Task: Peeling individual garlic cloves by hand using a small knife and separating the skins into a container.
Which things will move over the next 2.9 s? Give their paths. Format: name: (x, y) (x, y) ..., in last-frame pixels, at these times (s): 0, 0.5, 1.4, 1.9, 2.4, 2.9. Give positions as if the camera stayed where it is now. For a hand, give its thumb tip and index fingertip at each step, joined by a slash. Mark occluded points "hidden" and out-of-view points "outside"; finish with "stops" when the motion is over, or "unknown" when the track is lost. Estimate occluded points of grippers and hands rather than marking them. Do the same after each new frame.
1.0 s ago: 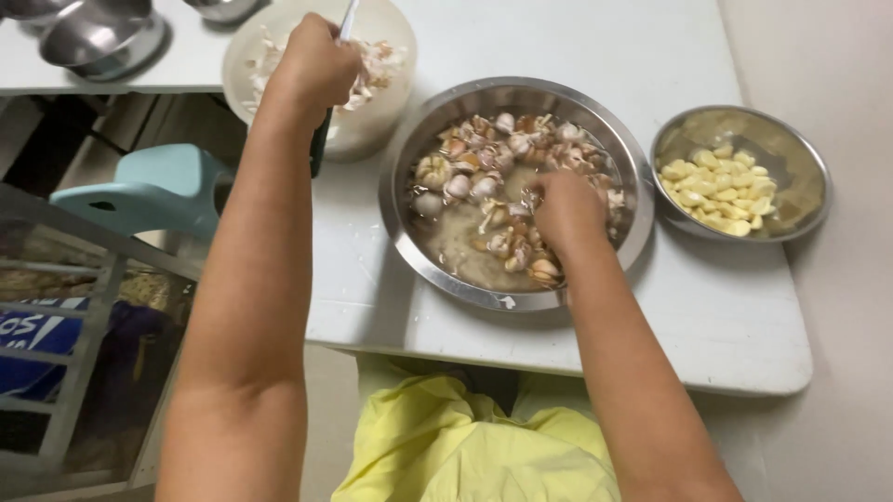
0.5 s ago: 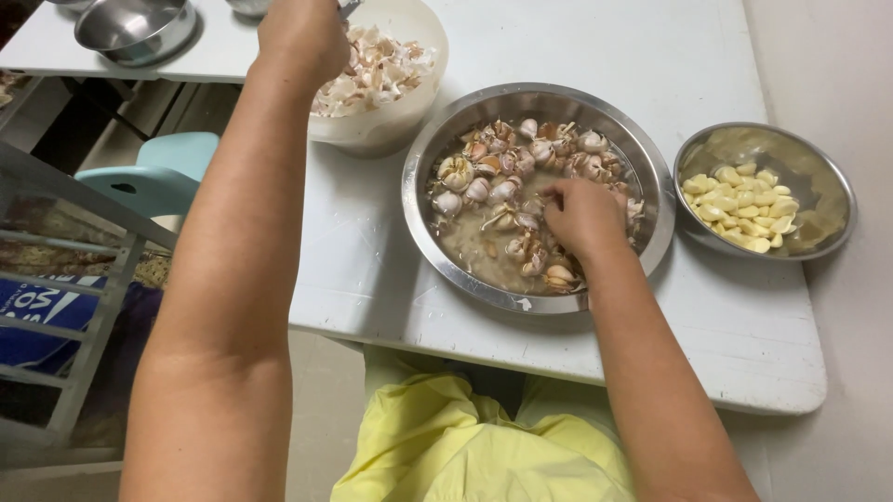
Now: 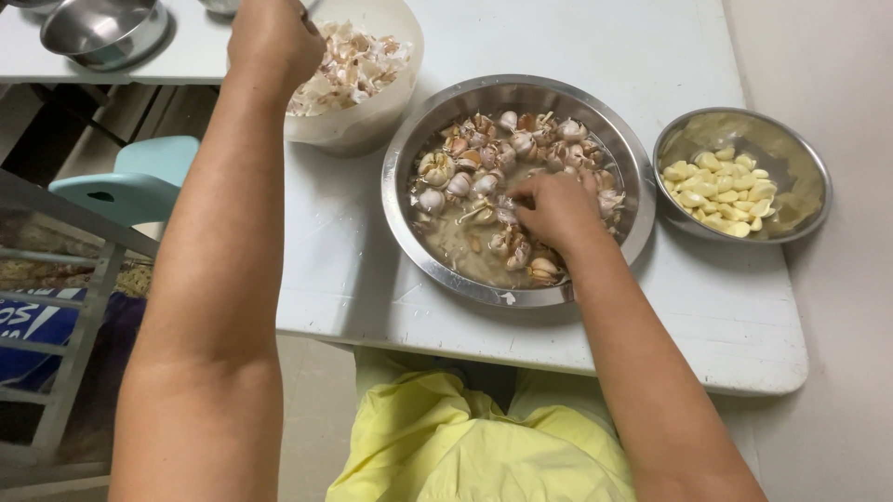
small knife with dark green handle: (306, 13) (404, 82) (566, 133) (558, 141) (524, 169) (544, 135)
garlic clove: hidden (539, 167) (569, 127) (563, 132) (561, 135) (557, 139)
left hand: (297, 29)/(293, 41) (414, 32)/(431, 38) (556, 157)/(566, 121) (551, 156)/(559, 127) (542, 151)/(550, 134) (541, 150)/(549, 131)
right hand: (508, 211)/(500, 198) (527, 180)/(517, 171) (555, 136)/(564, 117) (551, 144)/(558, 127) (563, 144)/(567, 130) (559, 144)/(563, 121)

